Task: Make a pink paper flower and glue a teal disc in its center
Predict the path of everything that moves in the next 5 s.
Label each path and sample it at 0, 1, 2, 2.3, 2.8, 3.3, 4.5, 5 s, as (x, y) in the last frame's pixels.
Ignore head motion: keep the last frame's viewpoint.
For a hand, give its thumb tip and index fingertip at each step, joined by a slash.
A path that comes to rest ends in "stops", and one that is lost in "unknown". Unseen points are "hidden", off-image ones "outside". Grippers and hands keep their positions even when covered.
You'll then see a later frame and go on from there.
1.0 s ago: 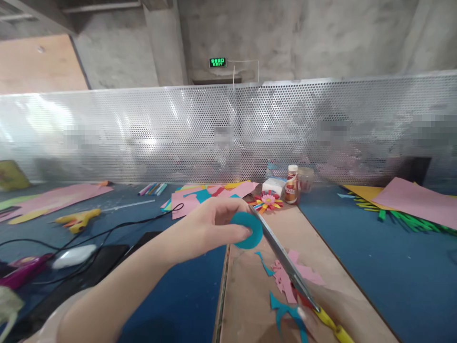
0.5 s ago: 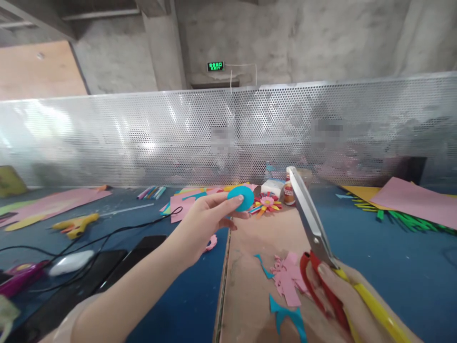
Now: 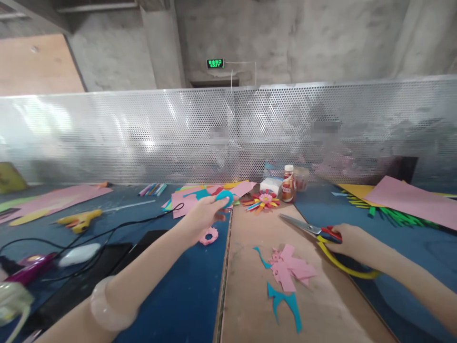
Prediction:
scissors with red and yellow handles: (327, 237) (317, 236) stops
teal paper disc: (225, 198) (197, 221) (210, 226) (205, 222) (207, 221) (221, 232) (235, 254) (235, 257)
pink paper flower ring: (208, 236) (199, 233) (197, 226) (191, 222) (195, 223) (206, 234) (228, 247) (228, 252)
left hand: (230, 199)/(234, 200) (198, 222)/(199, 219) (211, 228)/(217, 224) (207, 227)/(208, 224) (208, 224)/(210, 224) (210, 238)/(226, 227) (221, 244)/(229, 220) (235, 254)/(234, 253)
right hand: (324, 239)/(332, 241) (213, 223)/(215, 226) (218, 215)/(218, 216) (211, 230)/(205, 231) (223, 296)/(234, 249) (231, 275)/(235, 250) (240, 258)/(234, 253) (240, 261)/(239, 251)

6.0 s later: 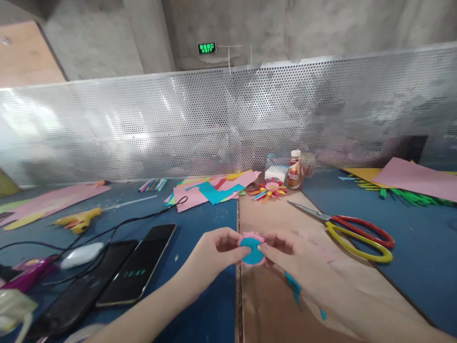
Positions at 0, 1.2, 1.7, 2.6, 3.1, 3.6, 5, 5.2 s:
teal paper disc: (251, 251) (253, 251) (253, 251) (257, 242) (248, 248) (216, 213) stops
pink paper flower ring: (252, 247) (253, 248) (250, 237) (214, 225) (211, 225) hidden hidden hidden
left hand: (252, 249)/(248, 246) (251, 248)/(248, 246) (250, 248)/(247, 246) (215, 236)/(222, 232) (242, 246)/(245, 246) (221, 214)/(217, 224) (219, 216)/(216, 223) (219, 216)/(219, 221)
right hand: (257, 244)/(255, 245) (259, 243)/(258, 241) (265, 252)/(257, 244) (277, 239)/(274, 246) (269, 253)/(264, 257) (250, 270)/(248, 275) (239, 242)/(239, 249) (255, 240)/(255, 246)

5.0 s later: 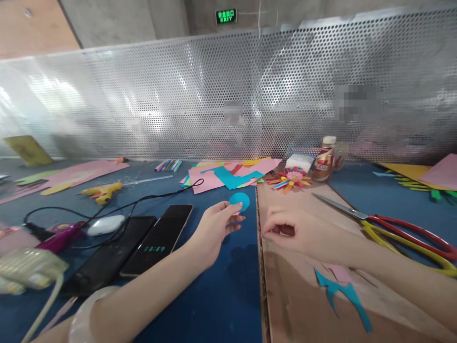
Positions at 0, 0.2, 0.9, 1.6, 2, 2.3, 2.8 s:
right hand: (267, 234)/(266, 241) (287, 234)/(286, 241) (302, 236)/(296, 244) (304, 241)/(300, 244) (303, 237)/(295, 239) (296, 232)/(295, 237) (292, 216)/(287, 227)

